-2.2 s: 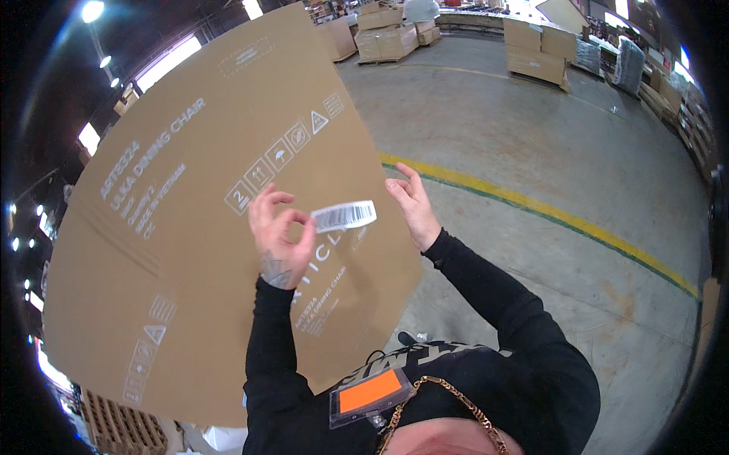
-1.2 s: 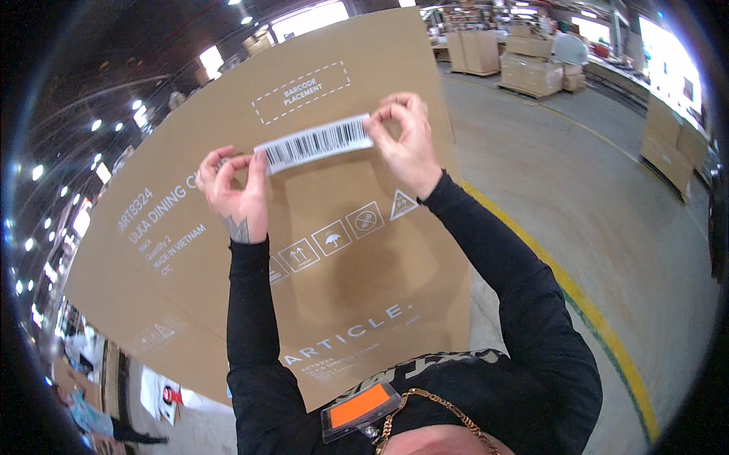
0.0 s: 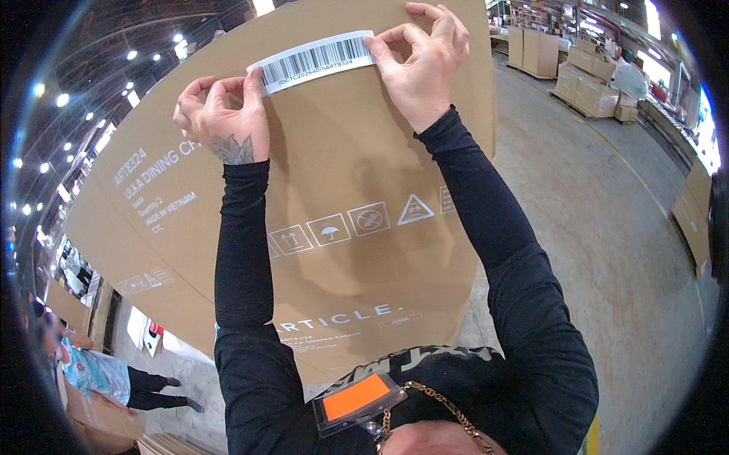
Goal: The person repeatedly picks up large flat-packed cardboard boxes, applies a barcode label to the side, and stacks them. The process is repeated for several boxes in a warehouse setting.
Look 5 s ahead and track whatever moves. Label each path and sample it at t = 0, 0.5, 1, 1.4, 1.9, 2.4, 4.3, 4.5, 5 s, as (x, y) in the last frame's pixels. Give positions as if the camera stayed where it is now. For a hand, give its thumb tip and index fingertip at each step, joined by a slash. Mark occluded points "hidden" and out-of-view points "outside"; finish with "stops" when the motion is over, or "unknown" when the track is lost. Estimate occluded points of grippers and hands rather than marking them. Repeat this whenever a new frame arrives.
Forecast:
white barcode label: (312, 60) (329, 59) (335, 56) (321, 65) (315, 62) (314, 62) (319, 64) (325, 56) (325, 56)
left hand: (256, 72)/(243, 88) (272, 69)/(260, 85) (273, 72)/(262, 86) (267, 76)/(254, 90) (266, 71)/(251, 83) (266, 72)/(252, 83) (325, 104)/(267, 62) unknown
right hand: (373, 39)/(389, 45) (393, 34)/(406, 35) (393, 38)/(406, 36) (379, 45)/(395, 45) unknown

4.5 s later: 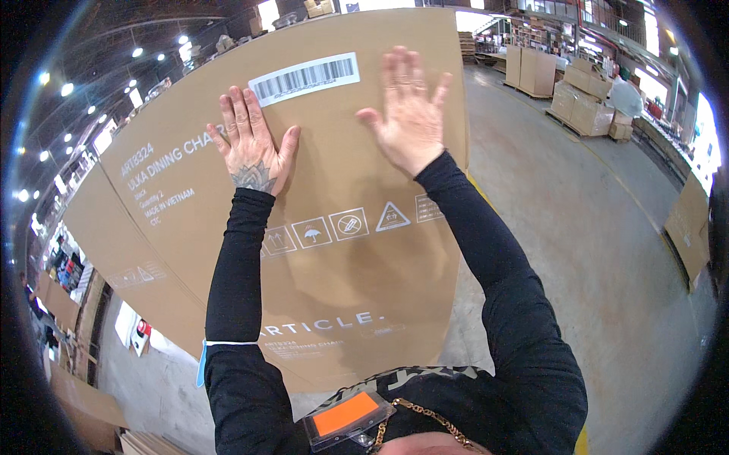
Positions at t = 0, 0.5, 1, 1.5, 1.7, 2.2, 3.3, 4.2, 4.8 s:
white barcode label: hidden hidden hidden hidden hidden hidden (161, 401) (143, 392) (140, 398)
long white label backing strip: (185, 362) (185, 362) (185, 362) (185, 362) (185, 362) (190, 358) (164, 374) (154, 369) (164, 370)
right hand: (355, 112)/(388, 54) (419, 163)/(445, 147) (335, 421)/(338, 414) (203, 369)/(211, 362) (199, 373)/(210, 365) (200, 379)/(205, 378) (171, 383)/(177, 384) (139, 390)/(136, 386) (139, 408)/(143, 406)

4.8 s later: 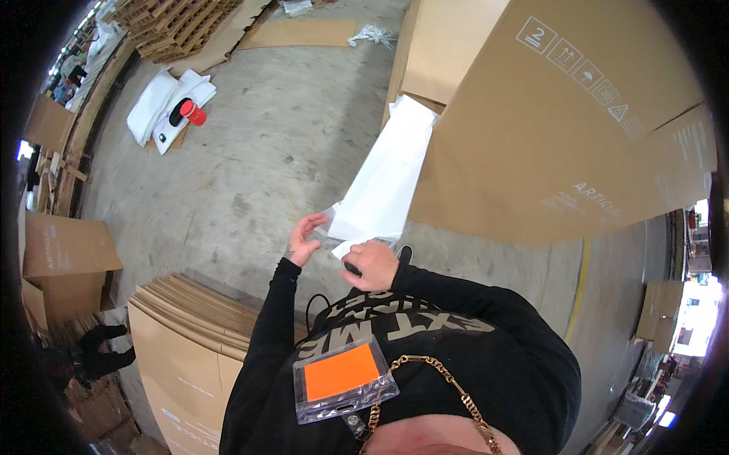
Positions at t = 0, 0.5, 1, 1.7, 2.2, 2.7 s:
white barcode label: (347, 248) (372, 293) (544, 283) (610, 289) (633, 257) (608, 232)
left hand: (319, 244)/(323, 215) (308, 245)/(304, 223) (532, 280)/(537, 273) (612, 273)/(613, 273) (639, 245)/(640, 245) (604, 225)/(603, 222)
right hand: (346, 273)/(353, 264) (375, 293)/(378, 292) (555, 278)/(538, 282) (624, 294)/(622, 287) (628, 268)/(626, 265) (611, 240)/(610, 239)

